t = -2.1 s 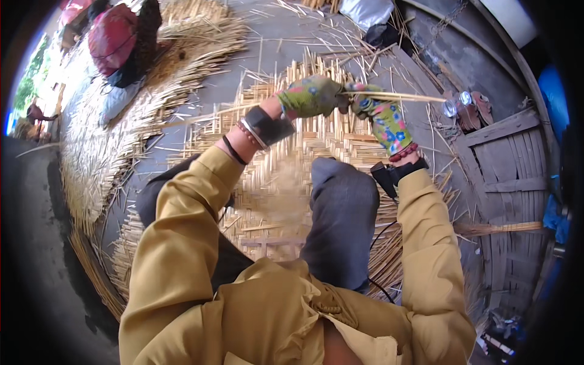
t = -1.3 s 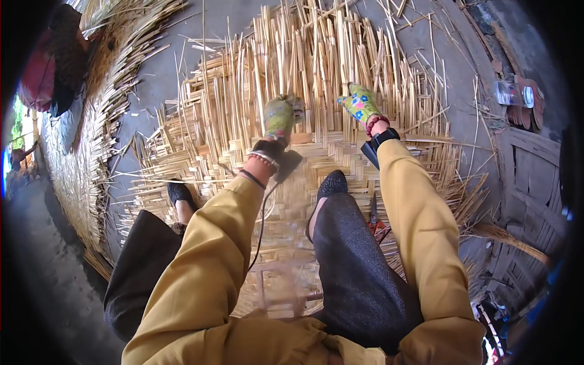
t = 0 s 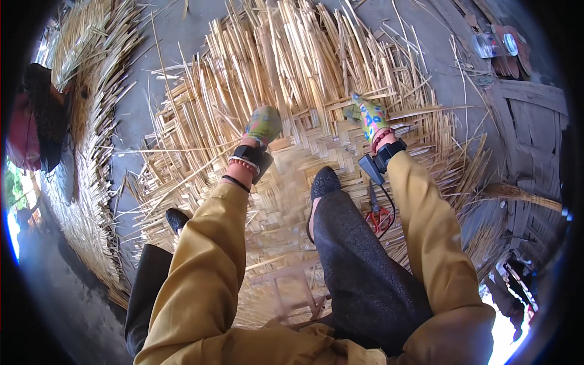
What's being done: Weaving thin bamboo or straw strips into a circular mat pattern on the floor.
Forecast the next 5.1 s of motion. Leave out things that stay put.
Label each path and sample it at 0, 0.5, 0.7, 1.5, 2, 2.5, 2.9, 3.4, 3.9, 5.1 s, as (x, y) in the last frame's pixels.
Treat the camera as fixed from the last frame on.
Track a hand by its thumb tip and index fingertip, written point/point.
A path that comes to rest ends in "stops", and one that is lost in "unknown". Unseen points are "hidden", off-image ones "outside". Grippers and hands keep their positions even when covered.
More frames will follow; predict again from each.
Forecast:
thin straw strip: (315, 113) (316, 109) (311, 109) (311, 119) (317, 124) (344, 118) (346, 120) (342, 113) (342, 114) (251, 143)
left hand: (277, 121)/(276, 119) (268, 125)/(267, 126) (275, 125)/(273, 127) (278, 129)/(275, 129) (314, 142)/(305, 117) (338, 127)/(335, 115) (342, 114)/(334, 116) (331, 112)/(329, 111) (332, 118)/(330, 111) (235, 137)/(242, 143)
right hand: (354, 93)/(350, 96) (333, 107)/(326, 95) (337, 108)/(332, 97) (337, 121)/(334, 117) (339, 120)/(339, 117) (360, 124)/(358, 117) (365, 95)/(361, 85) (348, 99)/(345, 95) (347, 102)/(351, 96) (268, 135)/(262, 132)

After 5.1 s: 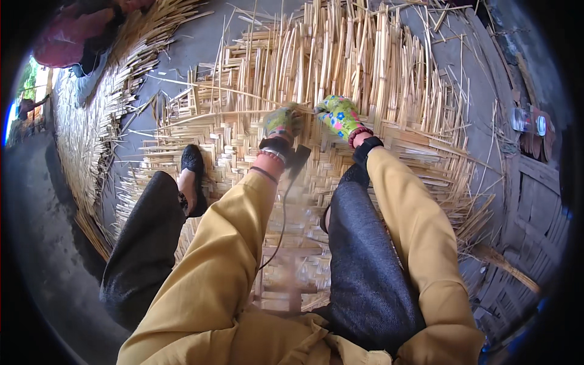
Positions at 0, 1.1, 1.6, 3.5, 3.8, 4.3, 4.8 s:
left hand: (290, 103)/(294, 110) (277, 92)/(276, 90) (294, 93)/(287, 90) (281, 107)/(275, 106) (268, 113)/(263, 114) (238, 100)/(237, 102) (251, 96)/(252, 94)
right hand: (323, 113)/(318, 108) (329, 101)/(333, 96) (332, 101)/(338, 94) (305, 123)/(300, 110) (304, 121)/(297, 106) (276, 103)/(279, 103) (280, 102)/(283, 101)

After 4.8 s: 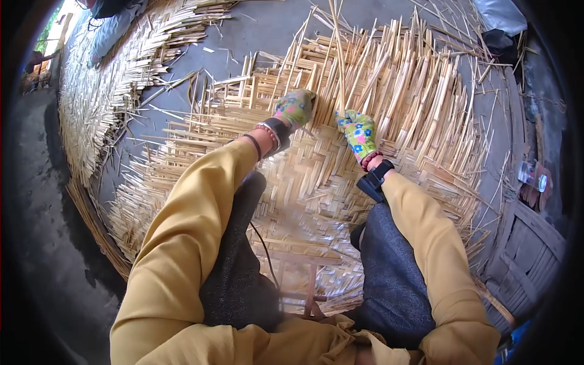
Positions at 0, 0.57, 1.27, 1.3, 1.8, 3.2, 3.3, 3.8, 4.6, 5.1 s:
left hand: (310, 102)/(310, 100) (318, 99)/(318, 103) (297, 119)/(301, 119) (297, 121)/(300, 121) (279, 112)/(269, 114) (284, 100)/(280, 101) (286, 99)/(282, 100) (283, 98)/(282, 96) (276, 95)/(280, 87) (266, 100)/(270, 93)
right hand: (339, 116)/(339, 114) (344, 118)/(343, 115) (331, 115)/(328, 100) (326, 116)/(322, 100) (301, 117)/(299, 111) (304, 114)/(307, 106) (302, 111)/(302, 102) (310, 103)/(310, 102) (306, 113)/(302, 104) (303, 133)/(304, 114)

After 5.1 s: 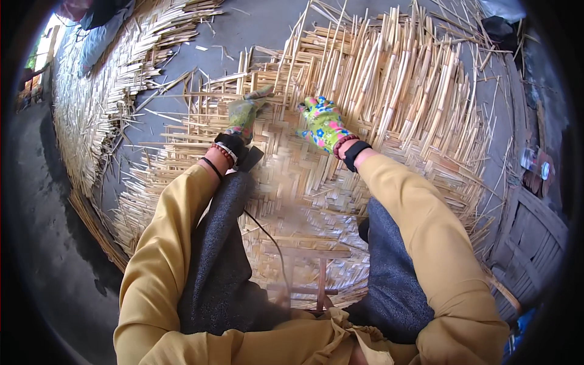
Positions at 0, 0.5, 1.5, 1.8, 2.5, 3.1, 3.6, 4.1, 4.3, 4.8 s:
long flat straw strip: hidden hidden hidden (372, 286) (387, 261) (459, 313) (475, 322) (476, 216) (462, 241) (472, 224)
left hand: (265, 96)/(269, 89) (288, 121)/(291, 104) (364, 228)/(378, 214) (466, 306)/(479, 290) (448, 336)/(459, 332) (466, 352)/(489, 326) unknown
right hand: (305, 128)/(306, 109) (335, 155)/(324, 136) (391, 262)/(391, 259) (361, 285)/(360, 284) (376, 262)/(376, 261) (449, 322)/(455, 317) (453, 332)/(463, 314) (523, 282)/(531, 271) (526, 264)/(538, 246) (468, 234)/(459, 207)

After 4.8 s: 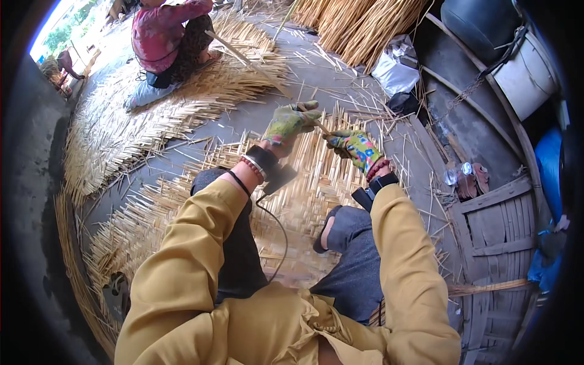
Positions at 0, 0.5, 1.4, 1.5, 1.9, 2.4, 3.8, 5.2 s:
long flat straw strip: (327, 133) (333, 130) (335, 142) (340, 142) (355, 152) (345, 164) (333, 170) (329, 161)
left hand: (312, 111)/(317, 108) (323, 112)/(326, 106) (306, 115)/(307, 110) (308, 119)/(308, 115) (312, 153)/(310, 148) (312, 169)/(310, 170) (320, 168)/(314, 165) (322, 157)/(325, 158)
right hand: (331, 140)/(327, 139) (341, 135)/(336, 135) (340, 146)/(335, 141) (345, 146)/(338, 142) (357, 153)/(353, 151) (343, 167)/(339, 167) (334, 170)/(330, 169) (338, 175)/(339, 171)

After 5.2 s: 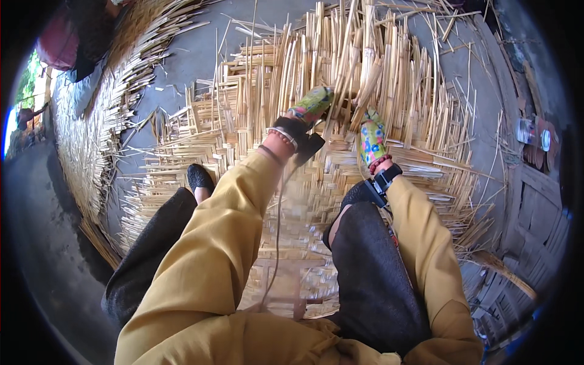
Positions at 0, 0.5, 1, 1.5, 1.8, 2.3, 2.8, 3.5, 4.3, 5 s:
long flat straw strip: (345, 96) (341, 97) (316, 122) (331, 130) stops
left hand: (327, 97)/(334, 95) (322, 94)/(324, 78) (282, 119)/(283, 112) (285, 136)/(285, 131) (296, 99)/(294, 85) (300, 109)/(296, 105) (305, 109)/(301, 102) (231, 2)/outside (161, 68)/(164, 59) (190, 73)/(196, 64)
right hand: (362, 117)/(364, 105) (360, 116)/(356, 110) (364, 126)/(368, 121) (305, 129)/(304, 122) (311, 120)/(314, 116) (314, 117)/(315, 111) (311, 117)/(309, 112) (268, 120)/(261, 112) (248, 251)/(232, 228) (261, 254)/(252, 251)

